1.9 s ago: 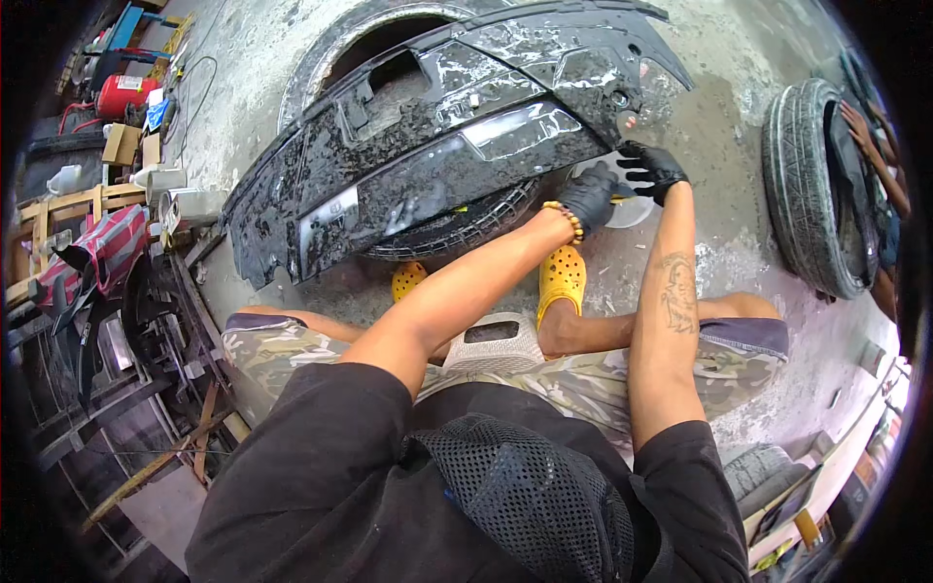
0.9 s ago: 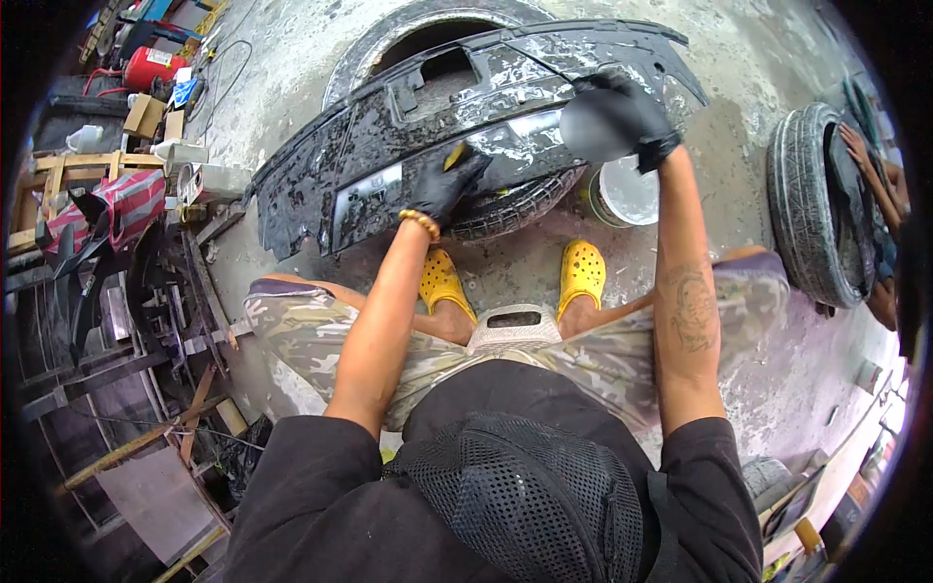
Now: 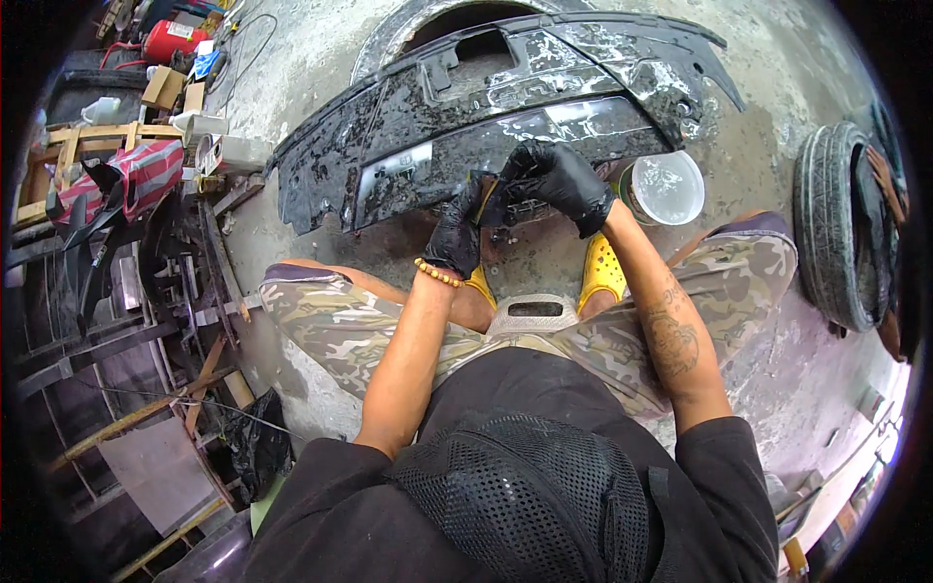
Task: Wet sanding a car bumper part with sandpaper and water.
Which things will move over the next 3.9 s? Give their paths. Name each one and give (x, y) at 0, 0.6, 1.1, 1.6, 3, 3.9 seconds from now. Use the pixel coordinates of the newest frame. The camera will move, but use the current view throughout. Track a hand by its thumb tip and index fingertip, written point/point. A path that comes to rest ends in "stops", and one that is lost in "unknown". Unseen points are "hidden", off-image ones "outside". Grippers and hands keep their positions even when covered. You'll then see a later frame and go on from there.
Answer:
black sandpaper with yellow backing: (493, 201) (511, 143) (515, 177) (493, 164) (492, 177) (511, 145)
brown wooden sanding block: (483, 208) (447, 201) (472, 144) (449, 141) (473, 206) (467, 187)
left hand: (473, 185)/(496, 177) (453, 186)/(451, 169) (484, 157)/(472, 132) (463, 145)/(454, 130) (448, 160)/(460, 143) (427, 163)/(453, 149)
right hand: (512, 190)/(505, 178) (534, 137)/(531, 128) (520, 150)/(516, 141) (508, 177)/(504, 163) (502, 174)/(498, 148) (531, 141)/(527, 120)

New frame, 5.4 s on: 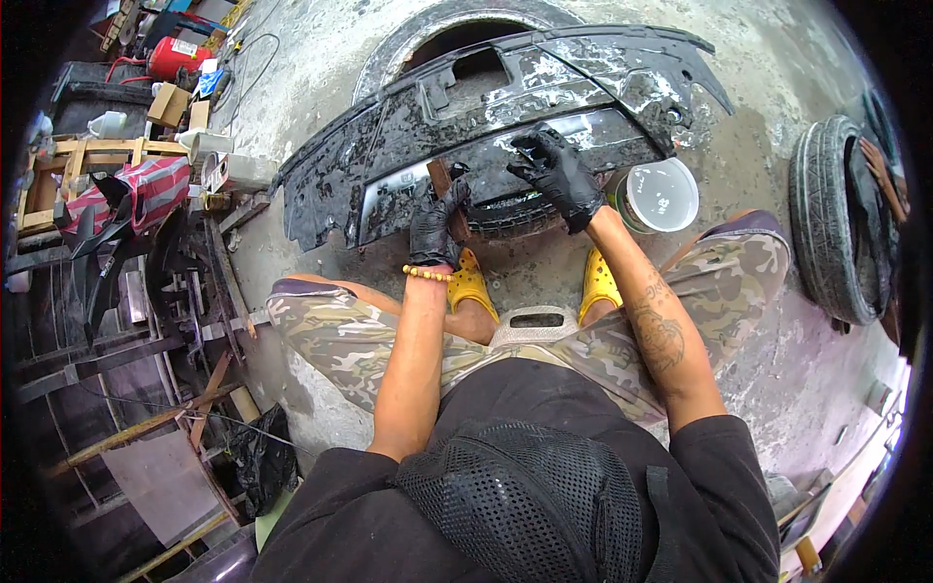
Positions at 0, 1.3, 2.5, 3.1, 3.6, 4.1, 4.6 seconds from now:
black sandpaper with yellow backing: (500, 168) (524, 151) (535, 238) (507, 200) (505, 201) (501, 197) (423, 121)
brown wooden sanding block: (448, 200) (483, 207) (494, 216) (493, 206) (488, 219) (493, 231) (443, 125)
left hand: (457, 187)/(453, 177) (474, 184)/(486, 181) (496, 228)/(499, 217) (480, 198)/(494, 186) (471, 187)/(488, 175) (475, 190)/(490, 173) (449, 139)/(440, 118)
right hand: (514, 169)/(513, 146) (545, 148)/(542, 148) (528, 218)/(517, 201) (522, 181)/(516, 174) (515, 185)/(506, 144) (517, 181)/(509, 135) (617, 98)/(558, 77)

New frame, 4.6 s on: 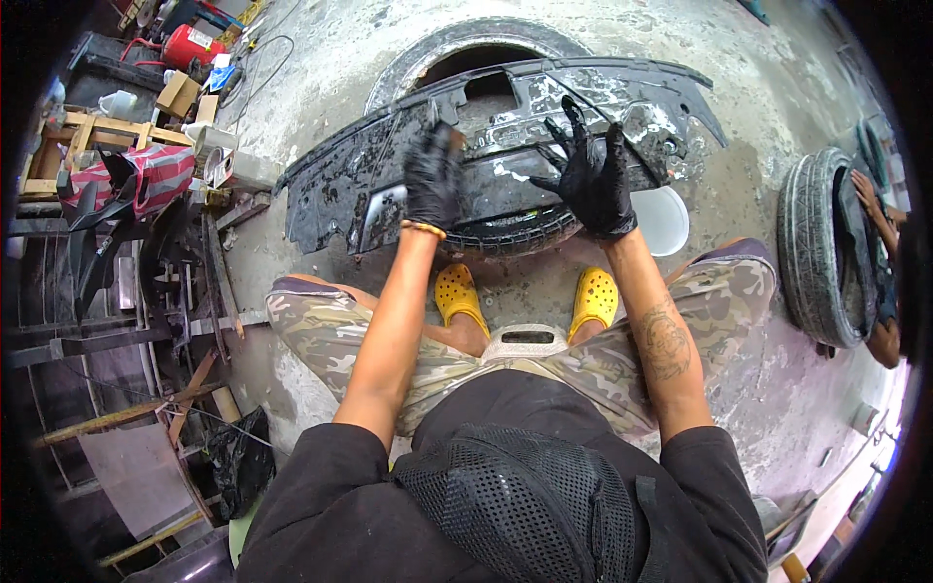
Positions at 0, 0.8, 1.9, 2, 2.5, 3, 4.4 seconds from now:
black sandpaper with yellow backing: (436, 136) (455, 151) stops
brown wooden sanding block: (453, 141) (467, 174) stops
left hand: (457, 155)/(451, 135) (599, 232)/(597, 209) (624, 238)/(618, 229) (622, 237)/(618, 228) (555, 230)/(560, 204) (544, 237)/(565, 227) (536, 254)/(547, 234)
right hand: (620, 127)/(566, 105) (661, 129)/(609, 88) (649, 114)/(615, 89) (651, 113)/(617, 88) (648, 142)/(577, 138) (594, 195)/(541, 223) (545, 279)/(513, 263)

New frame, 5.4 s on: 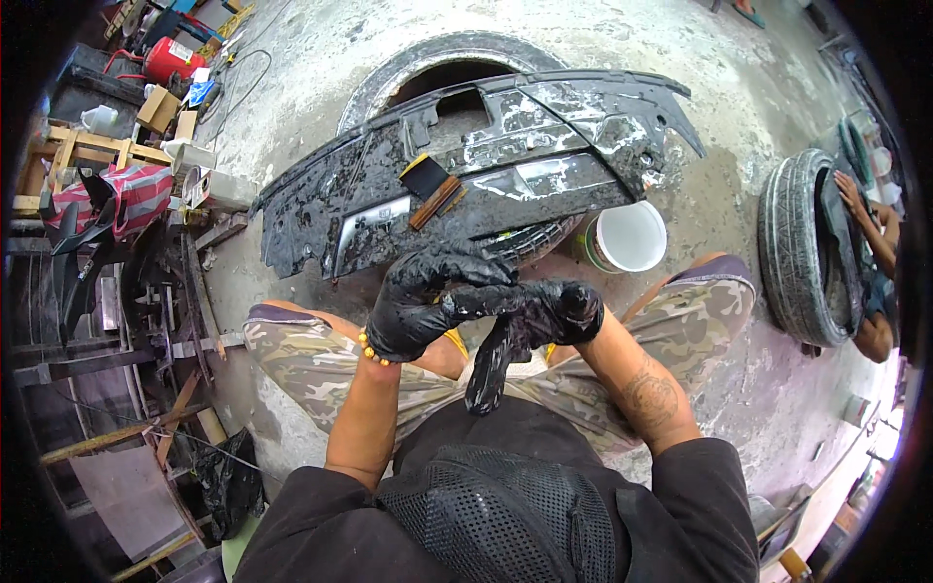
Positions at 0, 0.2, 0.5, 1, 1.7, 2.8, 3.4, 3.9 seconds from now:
left hand: (489, 307)/(492, 277) (487, 322)/(490, 293) (489, 317)/(490, 287) (499, 325)/(492, 290) (404, 262)/(392, 236) (402, 198)/(404, 167) (386, 198)/(388, 174) (360, 197)/(363, 176)
right hand: (510, 296)/(471, 298) (522, 326)/(487, 315) (521, 317)/(486, 299) (525, 310)/(461, 333) (490, 278)/(466, 267) (438, 305)/(429, 267) (441, 295)/(429, 273) (430, 304)/(411, 278)

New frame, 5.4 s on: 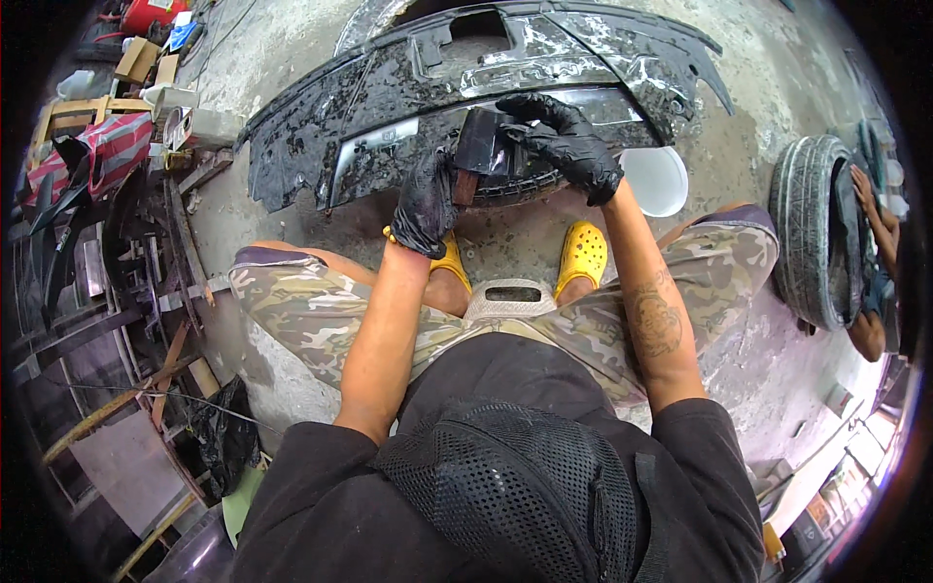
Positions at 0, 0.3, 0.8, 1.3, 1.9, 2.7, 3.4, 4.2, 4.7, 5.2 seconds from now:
black sandpaper with yellow backing: (483, 143) (496, 143) (490, 136) (498, 144) (499, 145) (481, 96) (511, 91) (575, 97) (675, 194) (647, 192)
brown wooden sanding block: (466, 178) (475, 178) (475, 176) (483, 172) (481, 179) (508, 149) (529, 126) (682, 114) (573, 118) (501, 130)
left hand: (455, 152)/(474, 132) (475, 159)/(477, 129) (472, 153)/(477, 128) (477, 156)/(476, 127) (482, 163)/(473, 123) (503, 123)/(503, 102) (515, 119)/(513, 99) (598, 128)/(591, 83) (667, 200)/(658, 188) (637, 189)/(636, 185)
right hand: (512, 134)/(504, 105) (517, 132)/(508, 115) (512, 129)/(502, 104) (512, 135)/(500, 104) (513, 138)/(502, 108) (539, 116)/(517, 105) (544, 120)/(536, 99) (636, 138)/(640, 98) (796, 165)/(795, 136) (780, 148)/(776, 119)

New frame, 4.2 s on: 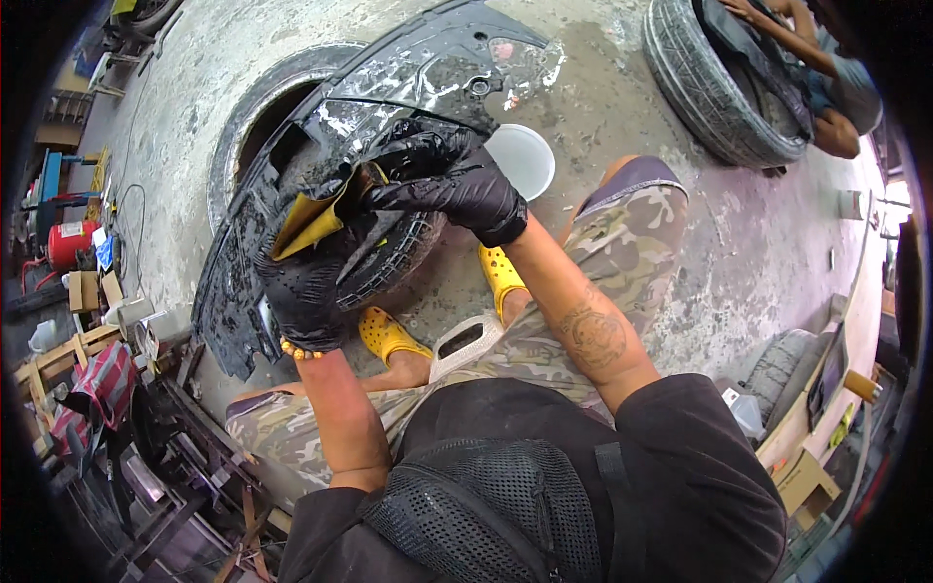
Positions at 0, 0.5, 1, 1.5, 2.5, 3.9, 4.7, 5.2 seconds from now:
black sandpaper with yellow backing: (324, 211) (547, 159) (533, 169) (319, 264) (327, 252) (325, 253) (339, 223) (343, 235)
brown wooden sanding block: (347, 195) (335, 229) (328, 250) (324, 264) (334, 254) (331, 255) (345, 226) (349, 235)
left hand: (360, 217)/(334, 181) (545, 169)/(532, 163) (523, 171)/(521, 167) (338, 263)/(323, 251) (327, 259)/(316, 241) (323, 264)/(312, 244) (333, 240)/(329, 215) (350, 237)/(335, 220)
right hand: (388, 204)/(373, 161) (598, 56)/(585, 23) (569, 55)/(552, 25) (396, 113)/(379, 88) (650, 354)/(643, 353) (658, 402)/(653, 402) (631, 151)/(622, 134) (425, 119)/(410, 84)

